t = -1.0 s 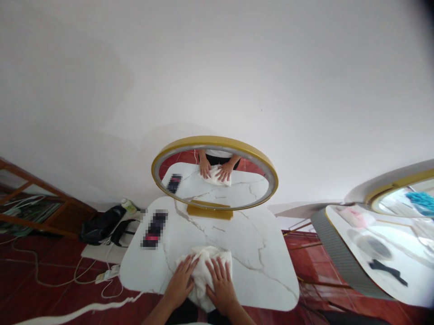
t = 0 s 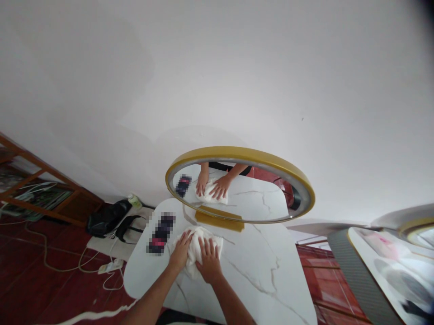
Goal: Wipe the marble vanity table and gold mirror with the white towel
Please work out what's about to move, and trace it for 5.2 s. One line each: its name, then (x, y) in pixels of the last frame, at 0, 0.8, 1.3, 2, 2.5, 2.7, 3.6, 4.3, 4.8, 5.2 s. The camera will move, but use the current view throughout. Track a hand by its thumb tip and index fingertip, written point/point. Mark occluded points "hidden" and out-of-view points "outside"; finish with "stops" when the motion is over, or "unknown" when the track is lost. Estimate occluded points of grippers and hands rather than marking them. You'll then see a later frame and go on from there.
white towel: (199, 249) (197, 247) (196, 281) (218, 276) (218, 250) (219, 247) (235, 260) (255, 302) (265, 275) (267, 244)
left hand: (183, 250)/(194, 234) (183, 252)/(193, 235) (179, 291)/(190, 268) (201, 285)/(213, 263) (205, 253)/(214, 237) (207, 250)/(215, 234) (221, 263)/(228, 246) (236, 322)/(249, 290) (246, 280)/(256, 262) (253, 248)/(258, 232)
right hand: (196, 261)/(201, 239) (198, 259)/(201, 238) (201, 306)/(200, 273) (224, 298)/(223, 269) (224, 262)/(223, 241) (225, 258)/(224, 238) (243, 276)/(240, 250) outside/(259, 295) (269, 292)/(268, 267) (271, 254)/(269, 235)

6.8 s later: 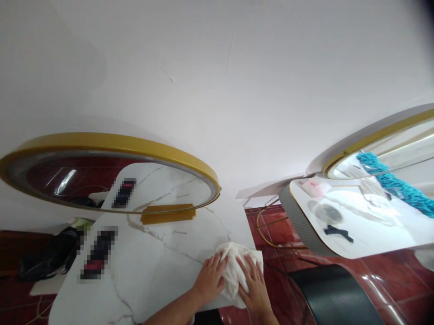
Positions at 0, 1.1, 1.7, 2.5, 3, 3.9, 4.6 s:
white towel: (235, 269) (229, 219) (227, 216) (232, 262) (226, 220) (225, 229) (222, 261)
left hand: (222, 281)/(228, 258) (216, 234)/(224, 222) (213, 231)/(223, 219) (213, 286)/(226, 270) (211, 237)/(221, 224) (212, 247)/(221, 235) (202, 282)/(214, 269)
right hand: (238, 285)/(239, 261) (232, 230)/(234, 215) (232, 227)/(233, 212) (238, 281)/(240, 259) (230, 231)/(232, 216) (231, 243)/(233, 227) (226, 280)/(226, 259)

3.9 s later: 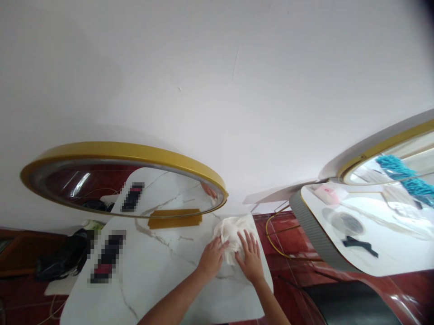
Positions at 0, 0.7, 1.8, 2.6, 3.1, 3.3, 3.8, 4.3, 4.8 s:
white towel: (233, 237) (229, 271) (221, 217) (231, 287) (222, 267) (204, 257) (152, 253) (151, 268) (157, 293)
left hand: (219, 255)/(229, 242) (209, 292)/(221, 279) (208, 231)/(214, 219) (220, 319)/(223, 297) (206, 287)/(213, 274) (185, 277)/(195, 263) (130, 278)/(143, 260) (130, 297)/(144, 272) outside/(149, 298)
right hand: (239, 251)/(240, 234) (234, 291)/(234, 269) (224, 225)/(225, 212) (235, 309)/(237, 288) (224, 289)/(226, 265) (206, 274)/(208, 253) (153, 270)/(156, 248) (152, 291)/(155, 262) outside/(161, 288)

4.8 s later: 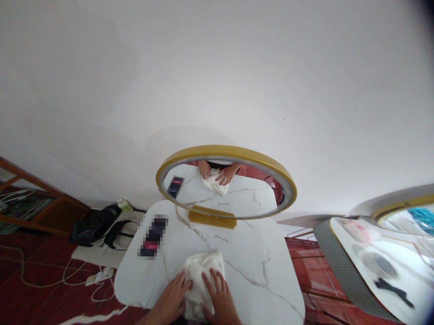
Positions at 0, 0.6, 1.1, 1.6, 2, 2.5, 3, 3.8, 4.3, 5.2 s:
white towel: (200, 280) (211, 245) (219, 278) (222, 272) (223, 248) (224, 262) (225, 285) (215, 252) (210, 286) (198, 244)
left hand: (178, 305)/(191, 282) (194, 261)/(203, 248) (204, 304)/(211, 283) (206, 299)/(215, 280) (209, 264)/(217, 250) (209, 281)/(217, 268) unknown
right hand: (208, 310)/(206, 276) (218, 265)/(217, 241) (227, 304)/(225, 273) (232, 298)/(229, 268) (231, 267)/(229, 242) (234, 285)/(231, 258) (236, 313)/(231, 281) (224, 271)/(221, 247) (219, 316)/(216, 281) (205, 261)/(205, 239)

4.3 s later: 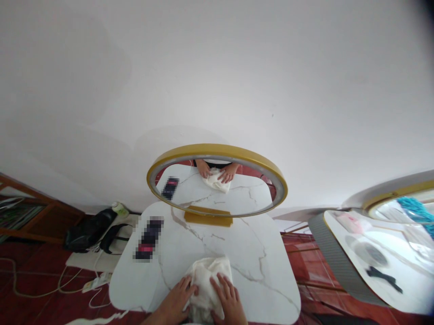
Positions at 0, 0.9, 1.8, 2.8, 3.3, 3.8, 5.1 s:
white towel: (207, 285) (194, 244) (180, 265) (178, 225) (181, 248) (178, 284) (193, 285)
left hand: (188, 312)/(197, 295) (177, 258)/(187, 247) (163, 280)/(171, 263) (169, 228)/(170, 219) (170, 253)/(172, 250) (166, 292)/(167, 278) (181, 290)/(183, 275)
right hand: (217, 315)/(213, 280) (201, 261)/(200, 239) (183, 290)/(185, 258) (171, 253)/(179, 227) (182, 269)/(185, 248) (184, 321)/(182, 283) (203, 314)/(198, 283)

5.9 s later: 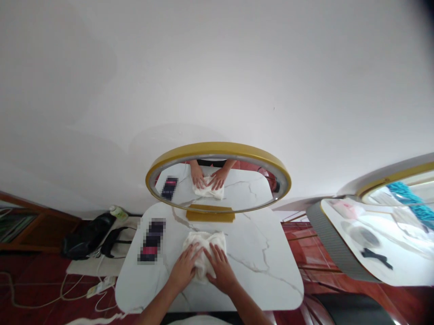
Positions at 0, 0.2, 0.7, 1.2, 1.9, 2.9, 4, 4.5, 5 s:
white towel: (203, 253) (203, 241) (202, 269) (198, 262) (201, 263) (214, 242) (226, 266) (225, 241) (235, 258)
left hand: (191, 268)/(202, 249) (190, 255)/(201, 237) (188, 289)/(200, 265) (181, 279)/(196, 257) (186, 286)/(199, 260) (205, 256)/(213, 237) (217, 287)/(225, 261) (217, 259)/(224, 237) (228, 281)/(232, 255)
right hand: (211, 276)/(206, 250) (209, 260)/(205, 238) (213, 297)/(206, 267) (208, 285)/(202, 259) (214, 288)/(205, 262) (225, 260)/(219, 235) (239, 290)/(231, 259) (237, 261)/(230, 235) (250, 281)/(240, 253)

